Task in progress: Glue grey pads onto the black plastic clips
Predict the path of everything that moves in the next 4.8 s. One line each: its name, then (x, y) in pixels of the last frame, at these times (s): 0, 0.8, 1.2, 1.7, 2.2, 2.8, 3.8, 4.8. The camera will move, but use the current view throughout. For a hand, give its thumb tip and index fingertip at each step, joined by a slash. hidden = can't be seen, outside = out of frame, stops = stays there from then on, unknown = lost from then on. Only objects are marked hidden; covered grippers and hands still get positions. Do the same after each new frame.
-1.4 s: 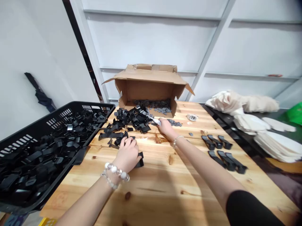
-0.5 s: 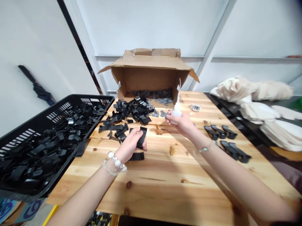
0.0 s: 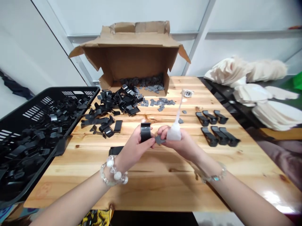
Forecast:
white glue bottle: (175, 131) (172, 136) (171, 136) (165, 141) (165, 141) (167, 132) (195, 114) (204, 122)
black plastic clip: (146, 132) (144, 134) (149, 138) (152, 142) (152, 142) (154, 143) (153, 144) (158, 150)
small grey pad: (159, 140) (155, 142) (155, 146) (152, 146) (152, 146) hidden hidden hidden
left hand: (156, 138)/(152, 130) (152, 138)/(151, 132) (155, 146)/(156, 137) (159, 147)/(159, 138) (159, 150)/(160, 150) (159, 143)/(162, 146) (159, 142)/(160, 148) (166, 151)/(164, 158)
right hand: (160, 142)/(162, 139) (159, 144)/(158, 139) (156, 144)/(157, 142) (155, 144)/(156, 144) (154, 145)/(156, 146) (156, 142)/(159, 136) (190, 110)/(198, 119) (191, 121)/(200, 117)

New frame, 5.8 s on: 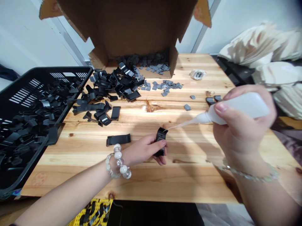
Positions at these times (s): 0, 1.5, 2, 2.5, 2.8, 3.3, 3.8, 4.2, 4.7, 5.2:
white glue bottle: (237, 109) (184, 112) (175, 123) (177, 121) (175, 123) (173, 125) (175, 124) (173, 125) (179, 120) (179, 120)
black plastic clip: (160, 141) (156, 130) (158, 133) (158, 135) (158, 135) (159, 136) (160, 136) (154, 140) (153, 139) (152, 139)
left hand: (167, 141)/(167, 148) (160, 131)/(165, 133) (163, 132)/(166, 137) (164, 137)/(165, 142) (166, 138)/(165, 142) (166, 140)/(165, 142) (164, 139)/(166, 140) (163, 130)/(160, 132) (161, 129)/(157, 132) (158, 128)/(157, 131)
right hand: (214, 105)/(229, 101) (173, 126)/(175, 118) (164, 128)/(166, 127) (164, 126)/(166, 126) (164, 127)/(166, 126) (165, 129)/(166, 127) (165, 127)/(167, 126) (160, 131)/(164, 128) (164, 127)/(168, 125) (164, 127)/(168, 125)

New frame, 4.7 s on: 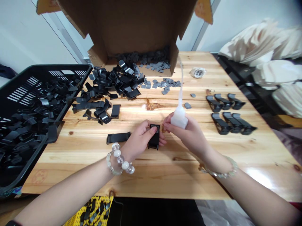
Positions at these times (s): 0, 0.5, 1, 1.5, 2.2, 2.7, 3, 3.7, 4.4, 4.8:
white glue bottle: (179, 117) (179, 118) (178, 118) (178, 118) (177, 118) (164, 127) (187, 108) (291, 124) (220, 92) (165, 87)
black plastic clip: (154, 137) (152, 136) (151, 135) (151, 136) (154, 133) (149, 126) (164, 115) (257, 124) stops
black plastic clip: (118, 137) (118, 137) (118, 137) (118, 137) (118, 137) (118, 137) (118, 137) (118, 137) (121, 135) (141, 119)
small grey pad: (155, 128) (154, 127) (153, 127) (153, 127) (154, 125) (146, 119) (155, 111) (250, 117) stops
left hand: (161, 127)/(158, 130) (158, 126)/(157, 129) (155, 125)/(155, 128) (155, 125)/(155, 129) (154, 125)/(158, 126) (149, 122)/(152, 118) (153, 121)/(156, 117) (158, 125)/(158, 124) (122, 138)/(120, 135) (153, 123)/(148, 126)
right hand: (164, 125)/(169, 123) (165, 125)/(168, 123) (164, 125)/(167, 124) (163, 125)/(167, 123) (163, 126)/(167, 124) (155, 135)/(156, 128) (176, 112)/(179, 112) (272, 129)/(286, 132) (202, 97)/(203, 98) (162, 87)/(164, 88)

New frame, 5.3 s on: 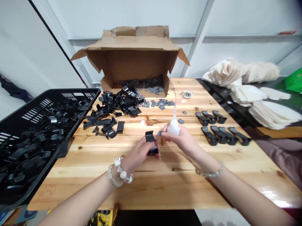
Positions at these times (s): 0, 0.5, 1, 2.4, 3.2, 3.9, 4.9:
white glue bottle: (174, 127) (171, 138) (171, 136) (171, 136) (171, 136) (172, 135) (166, 140)
small grey pad: (160, 134) (157, 141) (156, 141) (156, 141) (156, 141) (157, 141) (154, 147)
left hand: (155, 142)/(158, 141) (157, 141)/(156, 147) (157, 141)/(155, 147) (156, 140)/(158, 145) (155, 141)/(157, 146) (156, 141)/(157, 145) (160, 149)/(161, 155)
right hand: (161, 133)/(164, 132) (160, 143)/(160, 141) (160, 144)/(160, 141) (161, 144)/(160, 141) (161, 144)/(160, 141) (161, 142)/(160, 139) (158, 145)/(158, 147)

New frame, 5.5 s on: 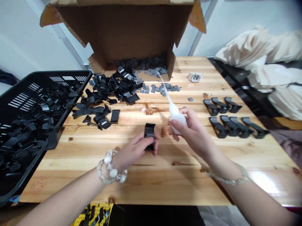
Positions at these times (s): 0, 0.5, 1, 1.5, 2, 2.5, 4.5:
white glue bottle: (177, 117) (214, 106) (219, 114) (219, 115) (219, 116) (220, 118) hidden
left hand: (153, 137)/(158, 139) (153, 137)/(158, 138) (157, 141)/(161, 144) stops
right hand: (171, 121)/(177, 119) (210, 102)/(212, 106) (206, 111)/(217, 108) (205, 112)/(217, 109) (204, 114)/(215, 109) (204, 115)/(216, 110) unknown

